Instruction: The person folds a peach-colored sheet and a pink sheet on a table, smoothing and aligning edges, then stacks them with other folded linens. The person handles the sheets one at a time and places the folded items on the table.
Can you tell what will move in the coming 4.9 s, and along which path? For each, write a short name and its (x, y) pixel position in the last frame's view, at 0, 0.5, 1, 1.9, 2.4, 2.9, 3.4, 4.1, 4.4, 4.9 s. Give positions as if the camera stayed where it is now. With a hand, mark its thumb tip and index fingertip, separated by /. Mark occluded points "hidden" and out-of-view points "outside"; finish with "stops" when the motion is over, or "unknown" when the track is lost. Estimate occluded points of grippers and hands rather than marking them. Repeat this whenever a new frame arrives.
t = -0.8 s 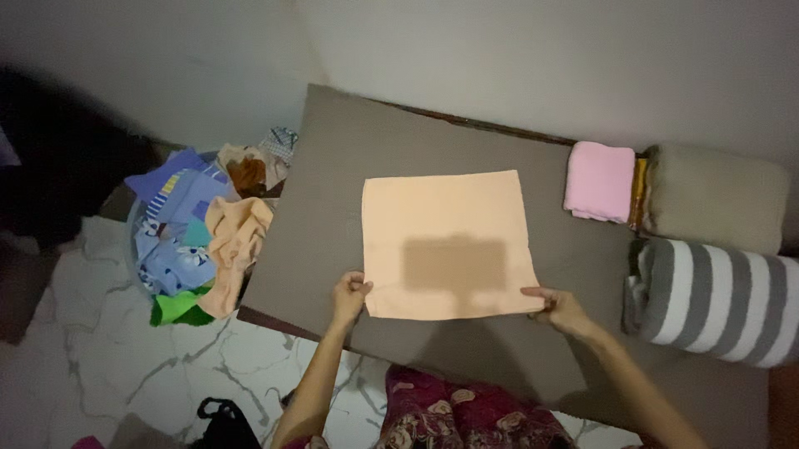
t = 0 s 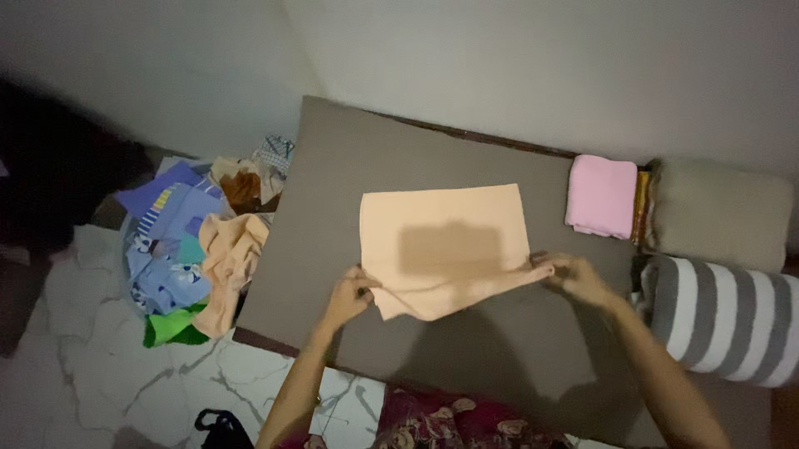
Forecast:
peach cloth: (444, 247) (445, 224) (442, 226) (442, 227) (442, 226) (455, 225) (468, 221) (470, 226) stops
left hand: (369, 297)/(379, 286) (370, 228)/(369, 233) (370, 228)/(367, 236) (396, 246)/(376, 223) (372, 251)/(356, 254) (401, 242)/(389, 241) (444, 252)/(437, 240) (431, 268)/(439, 241) (429, 271)/(439, 247) (425, 270)/(436, 248)
right hand: (540, 277)/(532, 266) (516, 194)/(518, 193) (514, 216)/(517, 226) (482, 240)/(499, 210) (465, 256)/(482, 220) (432, 282)/(434, 247) (470, 236)/(459, 241) (455, 244)/(455, 228) (450, 229)/(453, 200) (455, 232)/(451, 207)

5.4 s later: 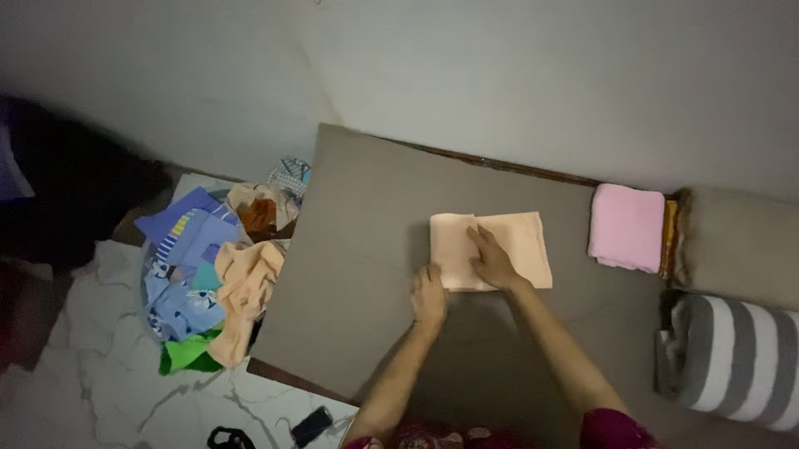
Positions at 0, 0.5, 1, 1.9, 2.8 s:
peach cloth: (489, 251) (489, 251) (489, 252) (512, 247) (508, 245)
left hand: (444, 287)/(437, 264) (442, 291)/(442, 270) (448, 268)/(436, 262) (483, 236)/(480, 221) (486, 231)/(457, 220)
right hand: (472, 259)/(470, 227) (471, 259)/(475, 229) (448, 307)/(467, 257) (523, 266)/(508, 266) (526, 269)/(549, 268)

